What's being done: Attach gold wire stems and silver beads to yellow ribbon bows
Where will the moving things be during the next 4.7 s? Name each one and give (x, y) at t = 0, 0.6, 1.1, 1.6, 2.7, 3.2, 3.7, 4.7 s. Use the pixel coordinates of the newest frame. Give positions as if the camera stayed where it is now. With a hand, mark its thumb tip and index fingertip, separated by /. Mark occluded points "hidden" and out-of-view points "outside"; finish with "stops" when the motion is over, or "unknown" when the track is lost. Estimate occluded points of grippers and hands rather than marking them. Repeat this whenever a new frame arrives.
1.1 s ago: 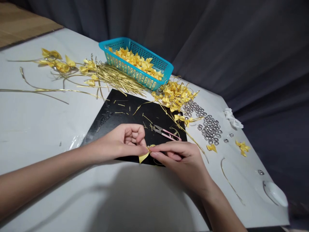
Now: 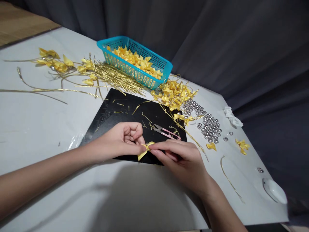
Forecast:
thin gold wire: hidden hidden (163, 153) hidden hidden hidden hidden (173, 148)
left hand: (149, 149)/(132, 139) (149, 150)/(133, 140) (149, 150)/(132, 139) (150, 147)/(133, 139) (150, 149)/(151, 151) (147, 153)/(145, 155) (150, 152)/(145, 150) (145, 155)/(143, 152)
right hand: (154, 149)/(149, 149) (155, 150)/(148, 149) (174, 140)/(160, 138) (156, 150)/(150, 151) (154, 150)/(154, 156) (152, 150)/(152, 156) (157, 146)/(152, 150) (244, 121)/(256, 105)

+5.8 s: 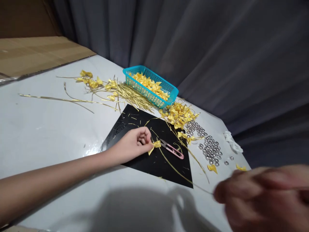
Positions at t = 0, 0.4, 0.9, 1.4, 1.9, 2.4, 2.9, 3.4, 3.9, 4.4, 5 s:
yellow ribbon bow with silver bead: (155, 146) (147, 129) (159, 150) (159, 153) (159, 155) (160, 155) (160, 157) (161, 157) (161, 158) (160, 156) (157, 153)
thin gold wire: (180, 174) (162, 149) (158, 161) (158, 163) (158, 165) (157, 165) (156, 167) (156, 166) (156, 166) (156, 165) (154, 163)
left hand: (154, 146)/(148, 142) (148, 129)/(143, 124) (159, 148)/(150, 145) (159, 151)/(152, 146) (159, 154)/(151, 149) (160, 154)/(151, 149) (161, 156)/(153, 152) (160, 156)/(151, 152) (161, 156)/(150, 153) (161, 156)/(147, 150) (157, 151)/(145, 146)
right hand: (265, 181)/(260, 174) (177, 159)/(173, 164) (170, 165)/(168, 162) (170, 167)/(167, 163) (169, 167)/(166, 164) (169, 168)/(166, 166) (167, 168)/(165, 167) (169, 167)/(166, 166) (167, 168)/(164, 166) (165, 165)/(162, 165) (165, 170)/(162, 163)

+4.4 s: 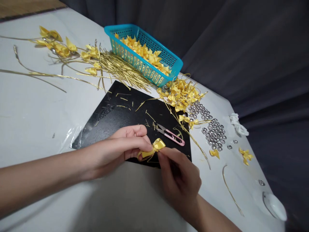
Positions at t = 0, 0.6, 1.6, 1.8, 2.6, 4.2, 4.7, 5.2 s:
yellow ribbon bow with silver bead: (154, 147) (150, 144) (151, 149) (152, 152) (153, 163) (158, 154) (157, 149) (157, 147)
thin gold wire: (149, 159) (147, 156) hidden hidden (164, 166) (177, 173) (154, 163) (151, 161)
left hand: (155, 147)/(137, 140) (150, 141)/(134, 135) (152, 148)/(135, 137) (153, 151)/(136, 139) (151, 167)/(142, 150) (157, 155)/(147, 145) (156, 152)/(154, 148) (155, 153)/(155, 146)
right hand: (162, 156)/(156, 158) (161, 163)/(156, 157) (161, 159)/(155, 154) (163, 163)/(164, 154) (177, 152)/(173, 161) (243, 148)/(242, 144) (172, 160)/(170, 158) (164, 163)/(161, 157)

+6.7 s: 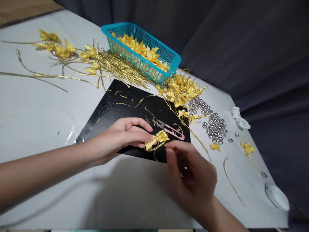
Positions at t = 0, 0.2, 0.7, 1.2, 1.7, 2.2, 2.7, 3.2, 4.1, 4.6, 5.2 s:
yellow ribbon bow with silver bead: (157, 139) (157, 141) (157, 141) (158, 140) (157, 140) (157, 140) (157, 140) (155, 137) (155, 136) (157, 138) (154, 132)
thin gold wire: (155, 151) (154, 153) (153, 153) (155, 154) (155, 155) (154, 157) (156, 157) (154, 153) (154, 151) (147, 131) (152, 147)
left hand: (158, 140)/(152, 133) (157, 140)/(153, 134) (157, 140)/(150, 135) (159, 140)/(150, 135) (156, 139)/(146, 135) (156, 141)/(144, 134) (160, 141)/(154, 139) (158, 146)/(148, 142) (151, 144)/(152, 149) (151, 148)/(155, 158) (149, 140)/(151, 145)
right hand: (169, 152)/(165, 149) (167, 152)/(163, 149) (166, 151)/(161, 148) (162, 150)/(161, 146) (160, 147)/(159, 145) (161, 147)/(159, 146) (161, 147)/(159, 147) (160, 149)/(159, 149) (160, 150)/(158, 148) (160, 152)/(157, 149) (160, 148)/(158, 144)

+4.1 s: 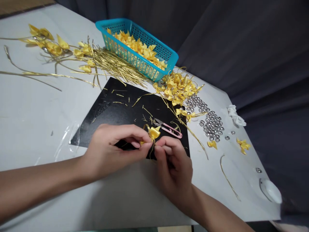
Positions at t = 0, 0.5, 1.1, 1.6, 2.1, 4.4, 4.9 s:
yellow ribbon bow with silver bead: (153, 135) (154, 137) (151, 131) (151, 129) (151, 144) (151, 146) (154, 139)
thin gold wire: (152, 150) (144, 130) (149, 146) (148, 149) hidden (176, 158) (162, 152)
left hand: (148, 143)/(149, 147) (148, 147)/(152, 157) (146, 138)/(148, 144) (145, 136)/(148, 139) (146, 147)/(148, 158) (144, 146)/(151, 145) (151, 141)/(149, 136)
right hand: (157, 148)/(155, 146) (157, 151)/(155, 148) (158, 147)/(155, 143) (153, 144)/(150, 145) (157, 141)/(155, 141) (228, 117)/(224, 123) (203, 121)/(200, 126)

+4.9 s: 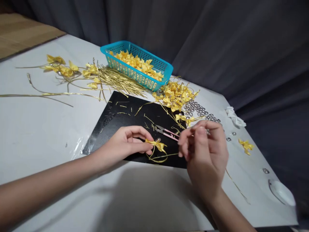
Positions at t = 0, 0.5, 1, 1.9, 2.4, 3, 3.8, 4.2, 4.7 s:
yellow ribbon bow with silver bead: (157, 145) (153, 140) (151, 136) (153, 136) (150, 137) (145, 130) (154, 154) (150, 136) (150, 135)
thin gold wire: (164, 157) (176, 158) (160, 156) (146, 151) (144, 151) (149, 140) (153, 143) (149, 146) (149, 145)
left hand: (154, 147)/(152, 143) (151, 140)/(152, 140) (150, 135)/(148, 134) (152, 136)/(149, 137) (149, 134)/(133, 135) (143, 128)/(124, 127) (154, 156)/(137, 142) (149, 134)/(128, 131) (149, 133)/(132, 130)
right hand: (197, 126)/(195, 131) (233, 132)/(228, 132) (200, 150)/(198, 143) (153, 142)/(152, 146) (150, 144)/(149, 147) (160, 137)/(157, 139) (157, 136)/(154, 138) (162, 141)/(156, 143) (157, 147)/(151, 150)

